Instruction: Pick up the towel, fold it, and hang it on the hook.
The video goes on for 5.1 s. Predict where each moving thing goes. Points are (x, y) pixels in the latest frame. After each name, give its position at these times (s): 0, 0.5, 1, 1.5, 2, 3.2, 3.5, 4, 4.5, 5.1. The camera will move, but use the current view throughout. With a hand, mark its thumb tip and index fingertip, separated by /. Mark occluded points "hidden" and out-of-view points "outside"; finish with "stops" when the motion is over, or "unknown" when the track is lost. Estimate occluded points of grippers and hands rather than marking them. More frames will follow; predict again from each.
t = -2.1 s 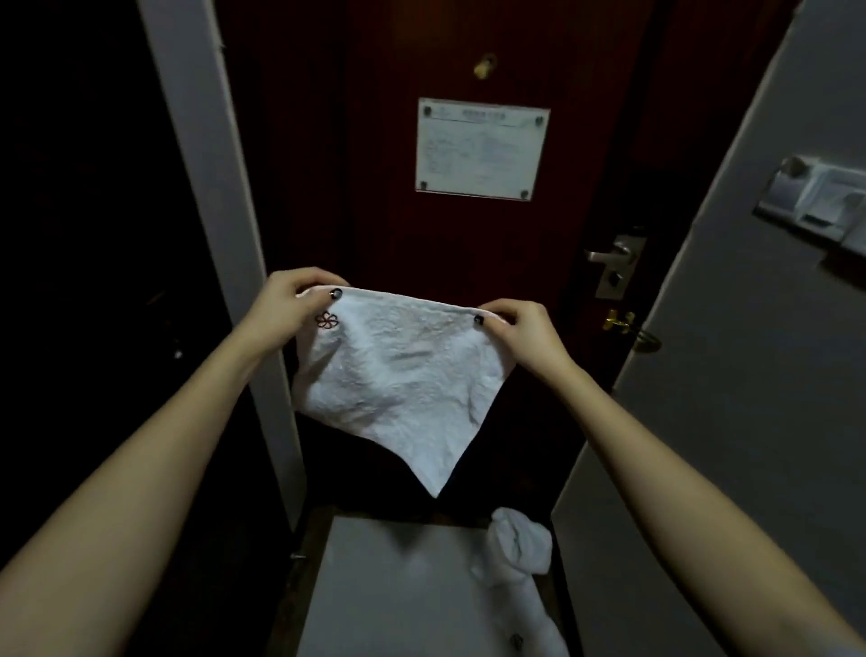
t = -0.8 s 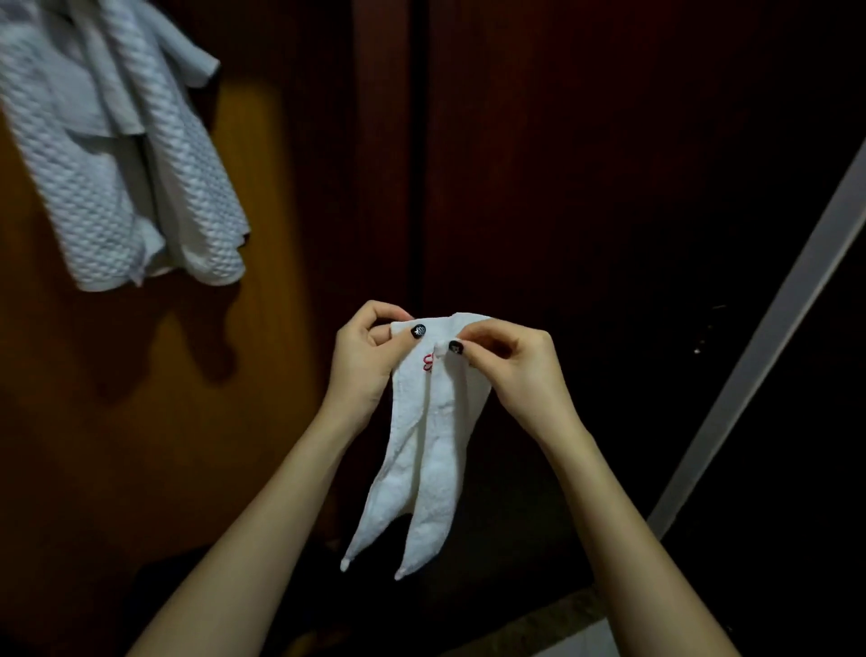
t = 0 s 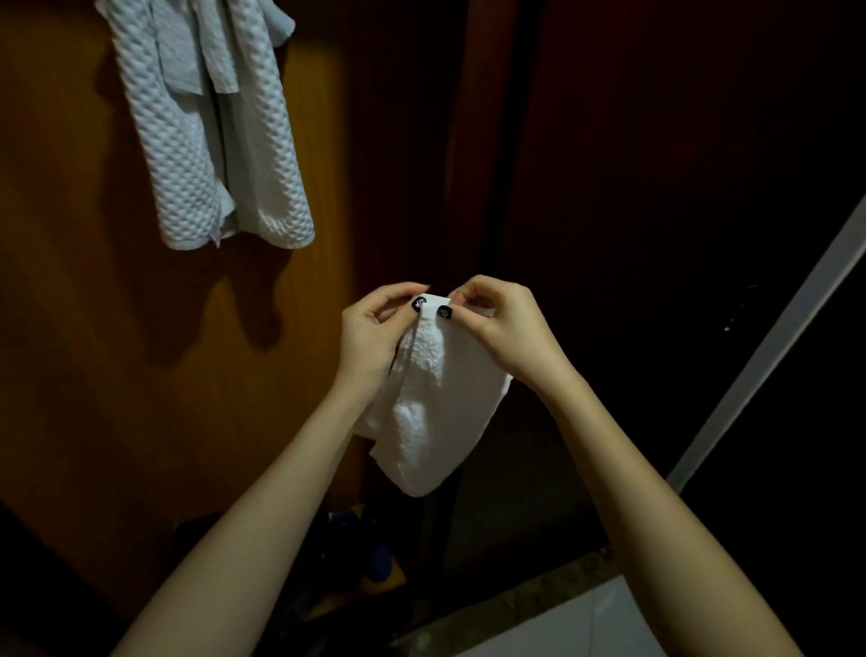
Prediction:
small white terry towel: (433, 396) (426, 420) (414, 379) (477, 400) (477, 419) (440, 425) (447, 426) (463, 346) (495, 352) (520, 330)
left hand: (423, 301)/(428, 284) (425, 309)/(425, 291) (386, 282)/(383, 261) (413, 308)/(412, 300) (450, 357)/(433, 325) (457, 350)/(457, 306) (441, 346)/(438, 286) (451, 387)/(454, 335) (470, 422)/(490, 393) (448, 408)/(449, 391)
right hand: (445, 305)/(450, 310) (439, 298)/(443, 309) (487, 329)/(496, 340) (524, 308)/(540, 305) (521, 343)/(500, 334) (459, 331)/(476, 336) (458, 314)/(471, 317) (487, 255)/(501, 257) (534, 255)/(512, 257) (604, 256)/(588, 244)

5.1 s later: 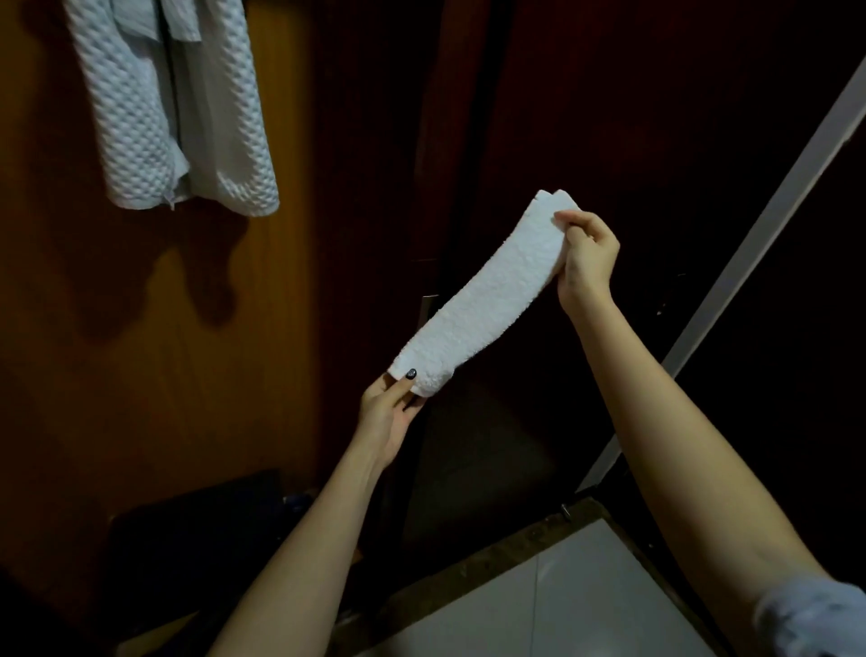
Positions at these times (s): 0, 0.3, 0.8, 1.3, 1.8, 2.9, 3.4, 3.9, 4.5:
small white terry towel: (487, 301) (470, 308) (459, 336) (446, 337) (420, 347) (387, 346) (348, 308) (106, 22) outside
left hand: (418, 376)/(418, 360) (385, 336)/(350, 309) (357, 329)/(371, 312) (353, 329)/(337, 311) (314, 314)/(312, 314) (270, 340)/(257, 352) (205, 291)/(205, 280) outside outside
right hand: (564, 234)/(551, 221) (571, 273)/(562, 259) (558, 320)/(545, 302) (536, 338)/(540, 306) (507, 351)/(507, 351) (485, 325)/(481, 310) (450, 278)/(448, 241) (320, 72)/(290, 50) outside

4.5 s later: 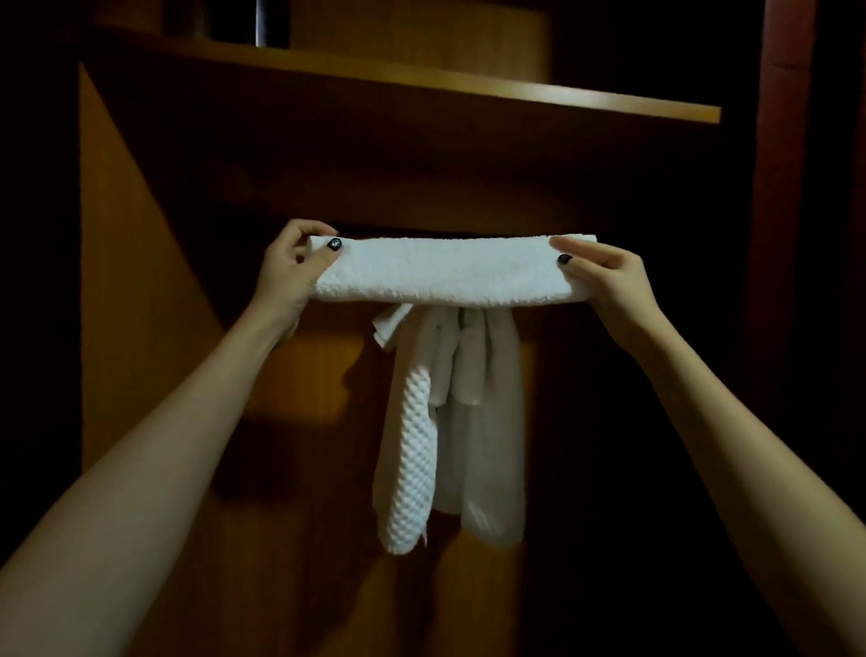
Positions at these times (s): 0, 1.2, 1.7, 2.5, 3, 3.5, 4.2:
small white terry towel: (451, 271) (454, 273) (460, 274) (563, 370) hidden hidden hidden
left hand: (336, 242)/(334, 233) (388, 339)/(395, 320) (378, 331)/(383, 315) outside unknown
right hand: (557, 259)/(551, 240) (490, 341)/(482, 341) (533, 333)/(528, 322) outside unknown

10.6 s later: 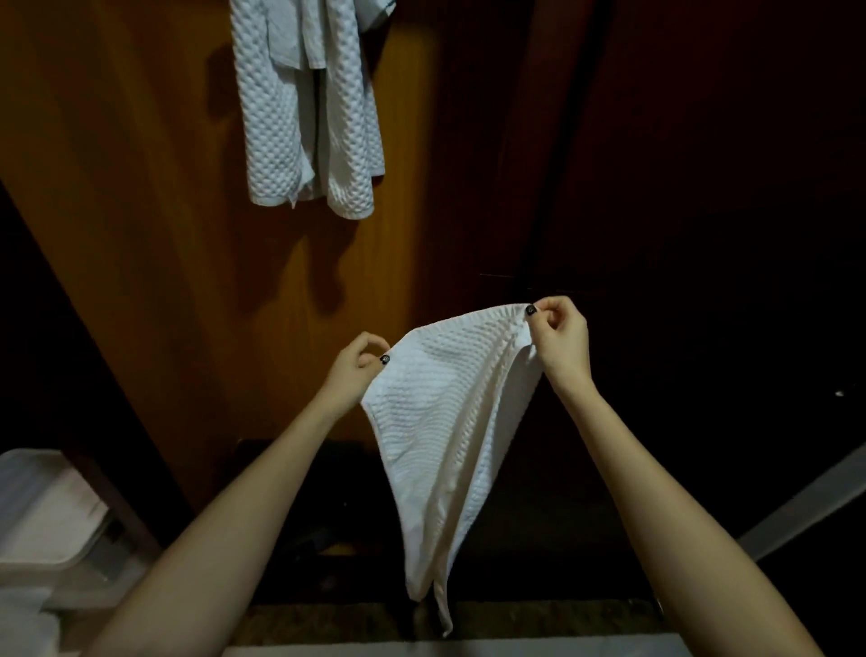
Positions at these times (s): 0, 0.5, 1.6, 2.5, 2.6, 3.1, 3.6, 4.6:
white quilted towel with embossed logo: (447, 433) (448, 416) (431, 445) (414, 439) (411, 437) (398, 448) (403, 422) (383, 351)
left hand: (388, 361)/(390, 353) (425, 356)/(433, 328) (447, 321)/(452, 305) (414, 298)/(419, 285) (412, 300)/(416, 289) (395, 328)/(397, 318) (398, 275)/(395, 269) (307, 191)/(307, 183)
right hand: (534, 307)/(531, 311) (513, 307)/(513, 308) (461, 329)/(461, 329) (440, 314)/(443, 322) (434, 317)/(437, 324) (410, 323)/(413, 329) (420, 295)/(430, 295) (480, 220)/(482, 212)

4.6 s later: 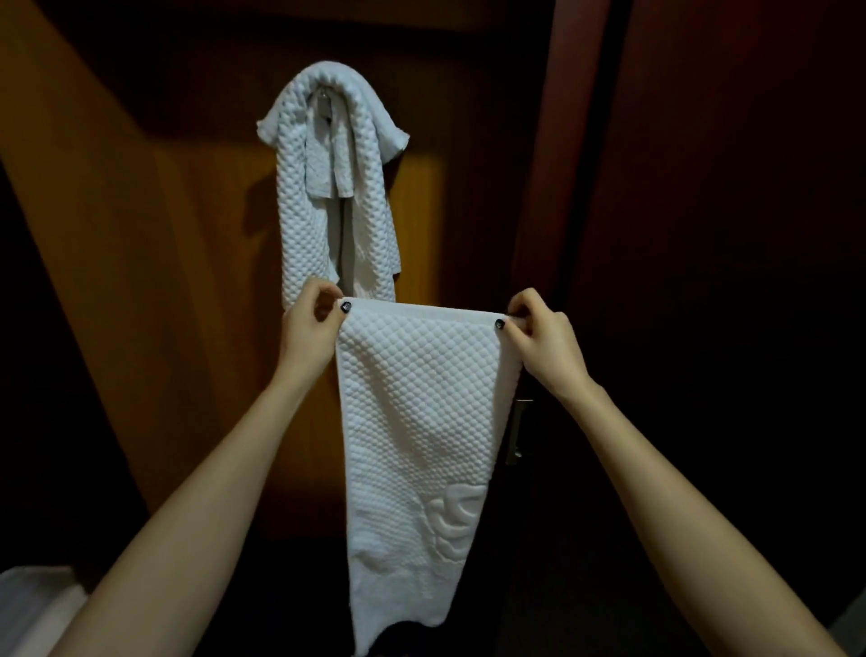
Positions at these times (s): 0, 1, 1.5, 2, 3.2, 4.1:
white quilted towel with embossed logo: (419, 454) (426, 517) (419, 507) (423, 495) (474, 468) (450, 413)
left hand: (343, 305)/(345, 299) (430, 392)/(424, 376) (404, 362)/(406, 346) (394, 353)/(372, 324) (466, 367)/(473, 341) (439, 291)/(437, 260)
right hand: (504, 321)/(505, 314) (451, 388)/(455, 391) (420, 363)/(428, 365) (442, 367)/(466, 358) (513, 289)/(510, 243) (468, 365)/(459, 325)

